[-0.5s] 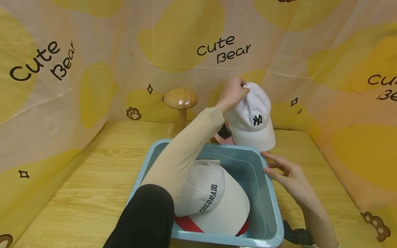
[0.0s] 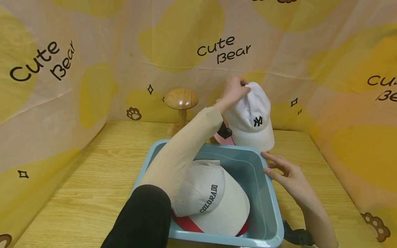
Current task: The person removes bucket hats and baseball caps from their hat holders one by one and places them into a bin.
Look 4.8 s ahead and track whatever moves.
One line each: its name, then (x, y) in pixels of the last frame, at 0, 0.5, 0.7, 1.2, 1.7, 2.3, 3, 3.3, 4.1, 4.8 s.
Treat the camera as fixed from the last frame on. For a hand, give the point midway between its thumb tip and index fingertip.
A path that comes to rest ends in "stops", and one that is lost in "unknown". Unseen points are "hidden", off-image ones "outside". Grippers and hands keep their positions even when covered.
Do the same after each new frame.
white NY baseball cap: (250, 117) (250, 117) (250, 117) (249, 116) (248, 115) (246, 113) (245, 109) (244, 106) (235, 99) (234, 111)
left hand: (247, 86) (254, 85) (258, 85) (260, 84) (261, 82) (260, 78) (256, 74) (253, 70) (238, 54) (233, 65)

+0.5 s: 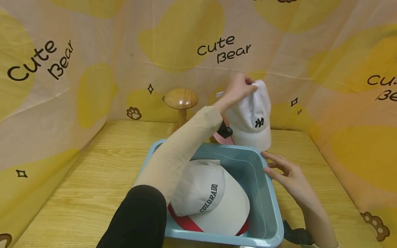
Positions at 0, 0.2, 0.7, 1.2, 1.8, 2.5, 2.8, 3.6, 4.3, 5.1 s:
white NY baseball cap: (250, 117) (251, 117) (250, 116) (248, 115) (247, 113) (246, 109) (245, 106) (237, 99) (235, 111) (226, 134)
left hand: (254, 84) (258, 85) (261, 84) (262, 81) (261, 78) (257, 74) (254, 70) (239, 53) (235, 64) (231, 87)

